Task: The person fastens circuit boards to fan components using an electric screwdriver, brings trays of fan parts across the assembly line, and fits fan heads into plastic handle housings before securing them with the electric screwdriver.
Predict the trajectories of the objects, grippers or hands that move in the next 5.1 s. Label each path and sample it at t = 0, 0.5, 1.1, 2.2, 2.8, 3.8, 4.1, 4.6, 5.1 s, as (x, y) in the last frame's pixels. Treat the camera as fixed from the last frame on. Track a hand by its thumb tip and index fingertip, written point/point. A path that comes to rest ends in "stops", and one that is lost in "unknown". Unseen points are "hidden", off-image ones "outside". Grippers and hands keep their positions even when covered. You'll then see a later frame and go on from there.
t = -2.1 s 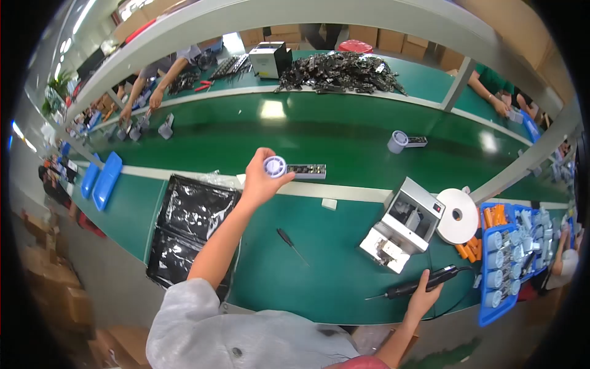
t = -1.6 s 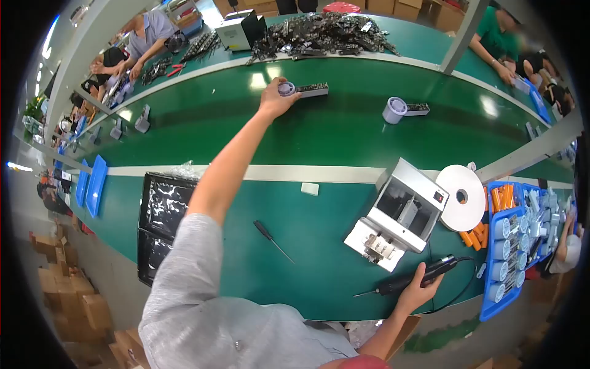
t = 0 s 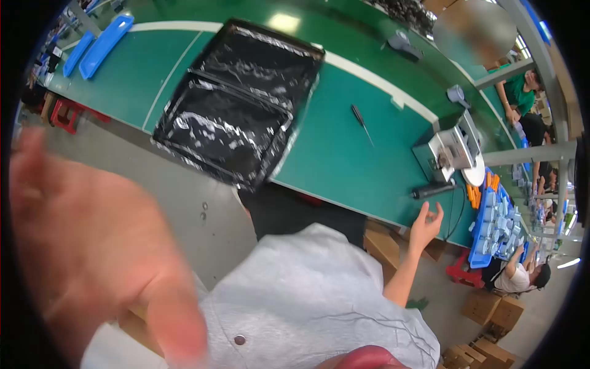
left hand: (214, 259)/(112, 269) (158, 87)/(155, 86) (96, 99)/(101, 84) unknown
right hand: (426, 202)/(436, 202) (407, 196)/(407, 199) (343, 205)/(354, 199) (105, 162)/(113, 162) (45, 128)/(49, 129) (42, 114)/(42, 116) (37, 105)/(37, 106) (43, 76)/(43, 77) (44, 78)/(44, 78)

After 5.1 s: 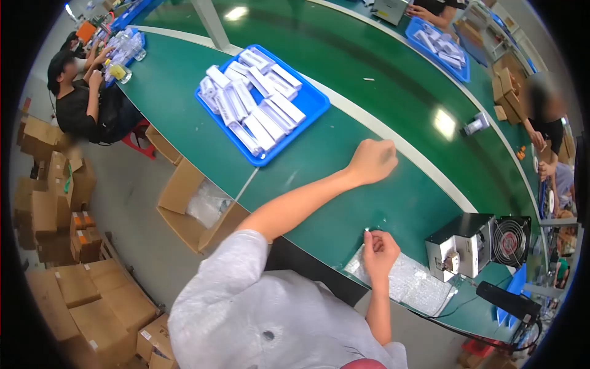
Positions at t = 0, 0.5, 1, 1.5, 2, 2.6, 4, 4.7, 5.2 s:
blue tray of handle housings: (262, 105) (262, 105) (262, 105) (262, 105) (262, 105) (264, 100) (261, 95) (385, 161) (396, 168)
empty blue tray: hidden hidden hidden hidden hidden hidden hidden (271, 100) (309, 25)
left hand: (390, 158)/(386, 159) (364, 116)/(365, 120) (373, 118)/(373, 119) (375, 120)/(374, 120) (371, 117)/(370, 117) (353, 118)/(362, 122) (267, 126)/(269, 116) (236, 116)/(219, 106) (306, 35)/(294, 29)
right hand: (368, 233)/(372, 237) (400, 73)/(388, 75) (389, 52)/(365, 44) (386, 51)/(362, 46) (363, 44)/(350, 45) (312, 85)/(312, 78) (310, 80)/(315, 86) (425, 192)/(423, 199) (422, 202)/(422, 210)

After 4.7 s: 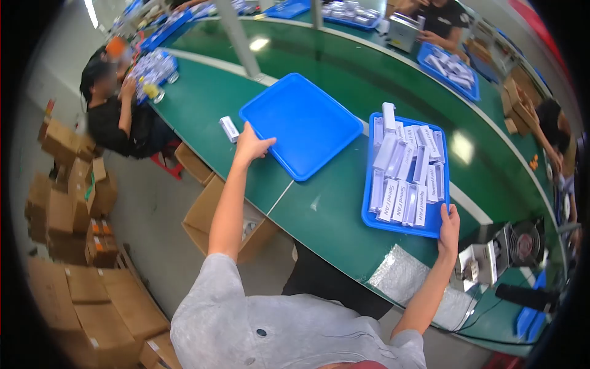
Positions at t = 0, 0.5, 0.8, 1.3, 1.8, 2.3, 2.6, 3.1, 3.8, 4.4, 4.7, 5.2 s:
blue tray of handle housings: (407, 175) (410, 181) (410, 180) (394, 182) (338, 177) (339, 181) (334, 182) (316, 169) (266, 147) (280, 150) stops
empty blue tray: (301, 125) (332, 55) (345, 56) (345, 56) (345, 56) (345, 56) (345, 56) (345, 56) (345, 56) hidden hidden hidden
lavender handle housing: (230, 129) (230, 129) (230, 129) (225, 129) (304, 112) (312, 130) (321, 132) (325, 121) stops
left hand: (272, 136)/(256, 127) (332, 65)/(321, 60) (372, 142)/(369, 123) (233, 133)/(223, 121) (304, 115)/(302, 107) (318, 138)/(308, 127) (325, 137)/(308, 127) (277, 146)/(270, 142) (236, 121)/(238, 120) (385, 255)/(385, 255) (428, 255)/(430, 251) (422, 244)/(421, 243)
right hand: (444, 202)/(442, 209) (442, 212)/(442, 219) (441, 212)/(442, 218) (433, 210)/(431, 217) (391, 183)/(396, 183) (362, 224)/(382, 204) (355, 250)/(374, 224) (421, 272)/(425, 272) (440, 276)/(435, 292) (428, 264)/(426, 282) (424, 263)/(422, 279) (437, 276)/(435, 288)

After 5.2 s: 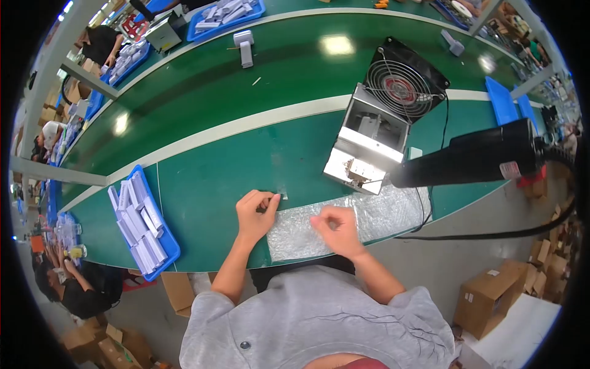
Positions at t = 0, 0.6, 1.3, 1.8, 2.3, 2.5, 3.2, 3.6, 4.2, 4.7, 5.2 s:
black electric screwdriver with pink label: (467, 159) (467, 159) (467, 159) (467, 159) (465, 159) (468, 161) (442, 167) stops
left hand: (278, 197)/(274, 198) (345, 155)/(338, 120) (347, 152)/(339, 120) (336, 148)/(340, 119) (340, 163)/(338, 124) (340, 163)/(338, 126) (216, 131)/(214, 120) (174, 153)/(162, 176) unknown
right hand: (311, 219)/(325, 228) (414, 137)/(413, 122) (410, 135)/(410, 120) (417, 137)/(407, 118) (459, 193)/(446, 131) (461, 180)/(443, 140) (298, 264)/(342, 230) (194, 205)/(219, 189) (243, 199)/(252, 217) (256, 192)/(266, 203) (250, 218)/(262, 221)

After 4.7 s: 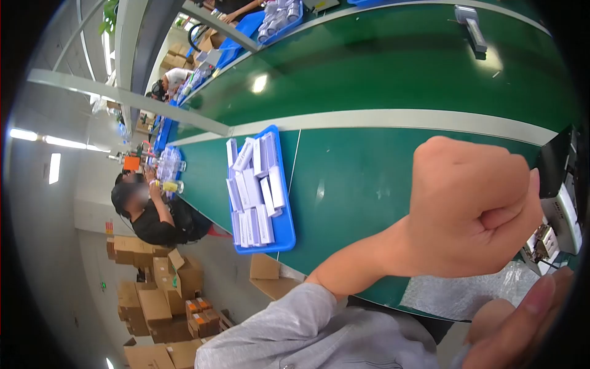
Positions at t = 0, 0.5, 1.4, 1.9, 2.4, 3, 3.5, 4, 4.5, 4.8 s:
blue tray of handle housings: (262, 193) (262, 193) (266, 196) (253, 190) (253, 190) (260, 192) (305, 220) (342, 214) (378, 199) (382, 197)
blue tray of fan heads: (280, 20) (280, 20) (280, 20) (246, 80) (248, 85) (254, 97) (260, 99) (260, 99) (283, 87) (282, 92)
left hand: (514, 176)/(473, 217) (506, 141)/(474, 176) (226, 178)/(228, 175) (219, 182)/(221, 176) (216, 180)/(218, 176) (220, 183)/(219, 175) (250, 205)/(247, 191) (283, 182)/(284, 172) (253, 118)/(260, 123) (251, 124)/(255, 128)

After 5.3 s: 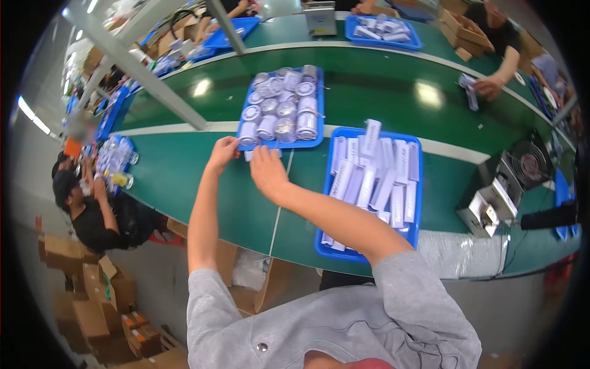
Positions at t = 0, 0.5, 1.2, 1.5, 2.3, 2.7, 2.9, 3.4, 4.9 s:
blue tray of handle housings: (371, 194) (371, 194) (371, 194) (370, 195) (342, 179) stops
lavender handle housing: (262, 154) (257, 168) (418, 196) (426, 206) (394, 173) (422, 181) (434, 208) (457, 235) (458, 239)
blue tray of fan heads: (281, 109) (269, 122) (258, 171) stops
lavender cylindrical fan head: hidden hidden (235, 158) (235, 158) (235, 158) (239, 160) (333, 191) (458, 234) (443, 212)
left hand: (239, 139)/(239, 144) (222, 151)/(225, 155) (217, 208)/(216, 198) (215, 216)/(213, 203) (208, 200)/(206, 184) (250, 167)/(231, 143) (338, 206)/(320, 168) (457, 245)/(447, 213) (437, 226)/(444, 196)
right hand: (258, 170)/(258, 156) (264, 192)/(260, 174) (424, 199)/(428, 189) (426, 206)/(427, 206) (386, 173)/(390, 173) (414, 181)/(416, 179) (433, 199)/(429, 191) (465, 224)/(449, 220) (459, 245)/(456, 233)

